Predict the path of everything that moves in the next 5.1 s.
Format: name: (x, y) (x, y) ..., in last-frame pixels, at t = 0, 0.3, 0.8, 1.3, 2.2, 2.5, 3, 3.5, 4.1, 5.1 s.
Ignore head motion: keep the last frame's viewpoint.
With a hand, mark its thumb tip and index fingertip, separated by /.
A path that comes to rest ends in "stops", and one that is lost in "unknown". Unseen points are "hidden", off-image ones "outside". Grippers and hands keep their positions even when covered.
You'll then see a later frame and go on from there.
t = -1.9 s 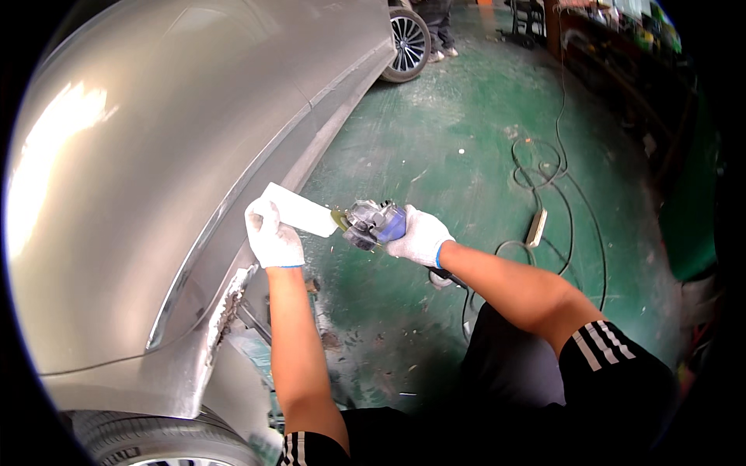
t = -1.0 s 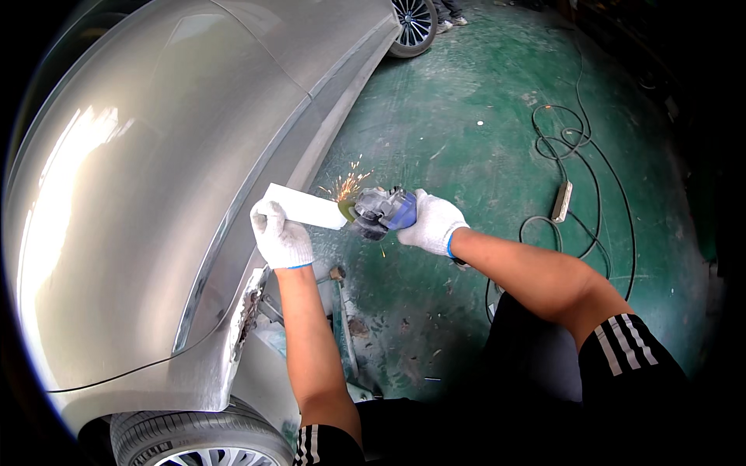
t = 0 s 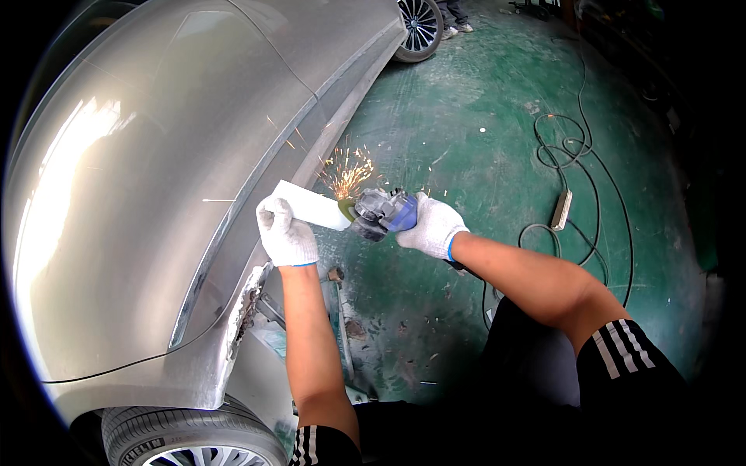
left hand: (282, 201)/(273, 202) (285, 201)/(274, 201) (285, 203)/(275, 201) (289, 199)/(279, 199) (295, 199)/(287, 200) (293, 201)/(283, 201) (279, 199)/(270, 201) (295, 199)/(286, 200) (301, 200)/(292, 200) (292, 204)/(284, 204)

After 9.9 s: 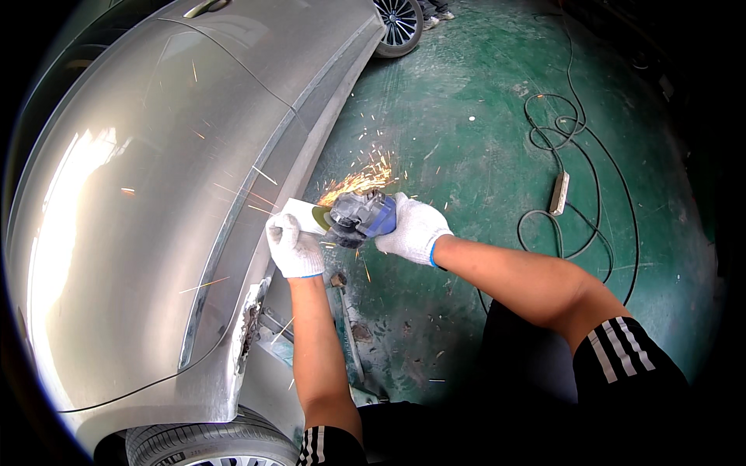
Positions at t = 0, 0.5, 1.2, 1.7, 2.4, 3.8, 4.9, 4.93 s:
left hand: (289, 218)/(283, 218) (290, 215)/(283, 218) (292, 216)/(287, 217) (296, 216)/(292, 217) (305, 218)/(301, 219) stops

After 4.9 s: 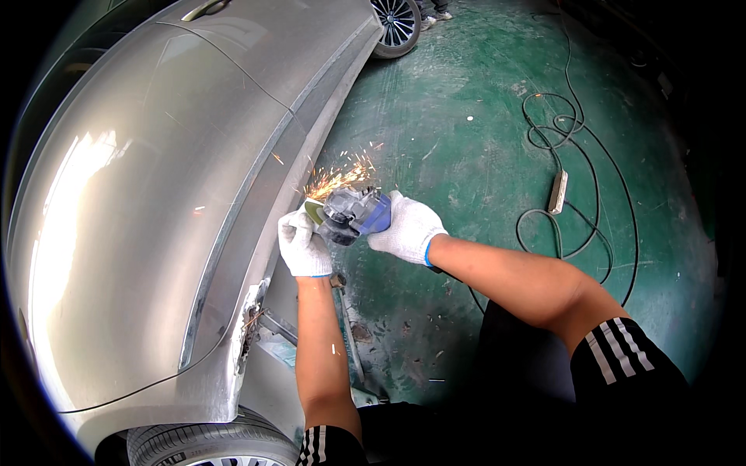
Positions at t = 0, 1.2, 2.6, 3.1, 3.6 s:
white rectangular metal strip: (312, 219) (322, 225) (326, 230) stops

